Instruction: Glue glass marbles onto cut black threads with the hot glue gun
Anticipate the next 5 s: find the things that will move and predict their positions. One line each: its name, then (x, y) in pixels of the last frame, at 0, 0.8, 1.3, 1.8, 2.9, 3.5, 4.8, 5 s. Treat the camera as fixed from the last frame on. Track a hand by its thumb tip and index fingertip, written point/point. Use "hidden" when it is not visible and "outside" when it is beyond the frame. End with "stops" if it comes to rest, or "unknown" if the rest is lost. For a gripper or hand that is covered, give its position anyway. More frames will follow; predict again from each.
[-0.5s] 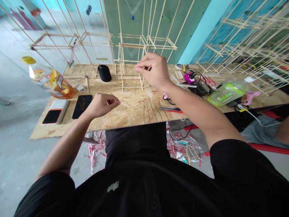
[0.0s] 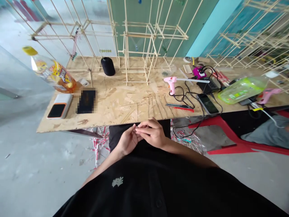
red utility knife: (181, 107) (181, 107) (181, 107) (181, 107) (181, 107) (181, 106) (185, 74) (179, 76)
left hand: (137, 125)/(141, 128) (130, 120)/(128, 122) (121, 115)/(121, 116) (117, 116)/(116, 117) (131, 119)/(128, 121) (133, 120)/(130, 123) (130, 125)/(129, 128) (129, 125)/(127, 127)
right hand: (138, 131)/(135, 131) (136, 147)/(134, 146) (135, 148)/(134, 147) (177, 95)/(177, 95) (179, 92)/(184, 93) (181, 109)/(179, 105) (191, 68)/(192, 72) (192, 75)/(192, 77)

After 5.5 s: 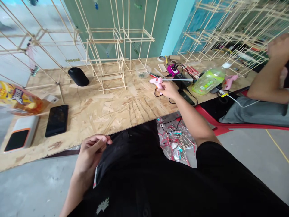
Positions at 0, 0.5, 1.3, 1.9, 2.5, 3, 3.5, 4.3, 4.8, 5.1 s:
pink hot glue gun: (157, 82) (152, 85) hidden hidden (150, 86) stops
clear plastic bowl of marbles: (143, 72) (143, 72) (141, 71) (130, 82) (118, 94) (113, 90) (112, 87) stops
cut black thread: hidden hidden (108, 113) (104, 112) (104, 111) stops
left hand: (109, 137)/(107, 140) (113, 131)/(111, 133) (113, 97)/(113, 100) (108, 96)/(109, 101) (103, 94)/(104, 100) (105, 94)/(107, 100) stops
right hand: (156, 90)/(159, 90) (152, 94)/(157, 94) (143, 76)/(141, 77) unknown

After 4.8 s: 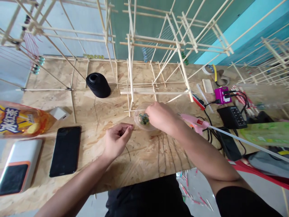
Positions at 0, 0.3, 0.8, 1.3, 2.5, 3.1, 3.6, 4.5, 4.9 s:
blue glass marble: hidden hidden hidden (163, 143) hidden (154, 142) stops
cut black thread: (128, 152) (128, 152) (128, 153) (140, 147) hidden hidden hidden hidden hidden
left hand: (133, 126)/(133, 130) (133, 126)/(134, 130) (133, 127)/(134, 130) (144, 142)/(147, 142) (150, 143)/(149, 151) (157, 145)/(154, 143) (153, 144)/(155, 143) (155, 146)/(158, 141) (153, 146)/(156, 142)
right hand: (154, 115)/(150, 118) (151, 115)/(148, 119) (148, 114)/(147, 116) (162, 146)/(160, 148) (155, 143)/(151, 143) (158, 145)/(155, 148) (155, 146)/(155, 143) (155, 152)/(157, 141) (156, 150)/(154, 138)

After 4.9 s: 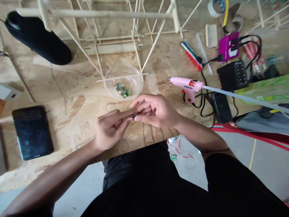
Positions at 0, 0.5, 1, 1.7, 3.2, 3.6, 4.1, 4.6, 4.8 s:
pink hot glue gun: (188, 86) (187, 85) (185, 99) (159, 114) (160, 113) (160, 113) (161, 112) (160, 113) (158, 113)
blue glass marble: (133, 115) (129, 110) (127, 109) stops
left hand: (132, 118)/(135, 113) (129, 111)/(129, 109) (128, 110)/(128, 108) (129, 113)/(130, 110) (131, 112)/(129, 110) stops
right hand: (134, 122)/(132, 109) (186, 97)/(198, 101) (174, 104)/(177, 102) (153, 121)/(155, 120) (153, 121)/(154, 120) (152, 121)/(155, 120) (154, 121)/(156, 119) (152, 121)/(154, 120) (152, 121)/(154, 121)

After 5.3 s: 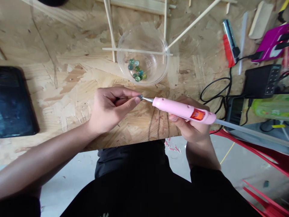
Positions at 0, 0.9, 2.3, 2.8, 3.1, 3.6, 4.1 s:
pink hot glue gun: (184, 111) (186, 113) (184, 113) (184, 114) (185, 113) (194, 113) (186, 113)
right hand: (167, 118)/(168, 117) (168, 118)/(169, 111) (166, 119)/(169, 113) (165, 120)/(168, 114) (167, 118)/(169, 113) (171, 120)/(173, 113) (167, 119)/(168, 115)

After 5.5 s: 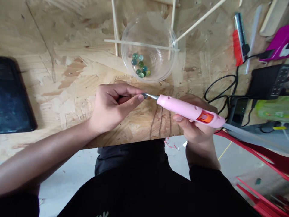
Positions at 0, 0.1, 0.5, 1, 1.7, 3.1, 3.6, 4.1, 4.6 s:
left hand: (153, 100)/(146, 99) (152, 99)/(146, 98) (149, 97)/(147, 96) (147, 96)/(146, 98) (148, 96)/(146, 97) (150, 97)/(146, 99) (149, 95)/(147, 95) (150, 98)/(148, 96) (152, 101)/(147, 97)

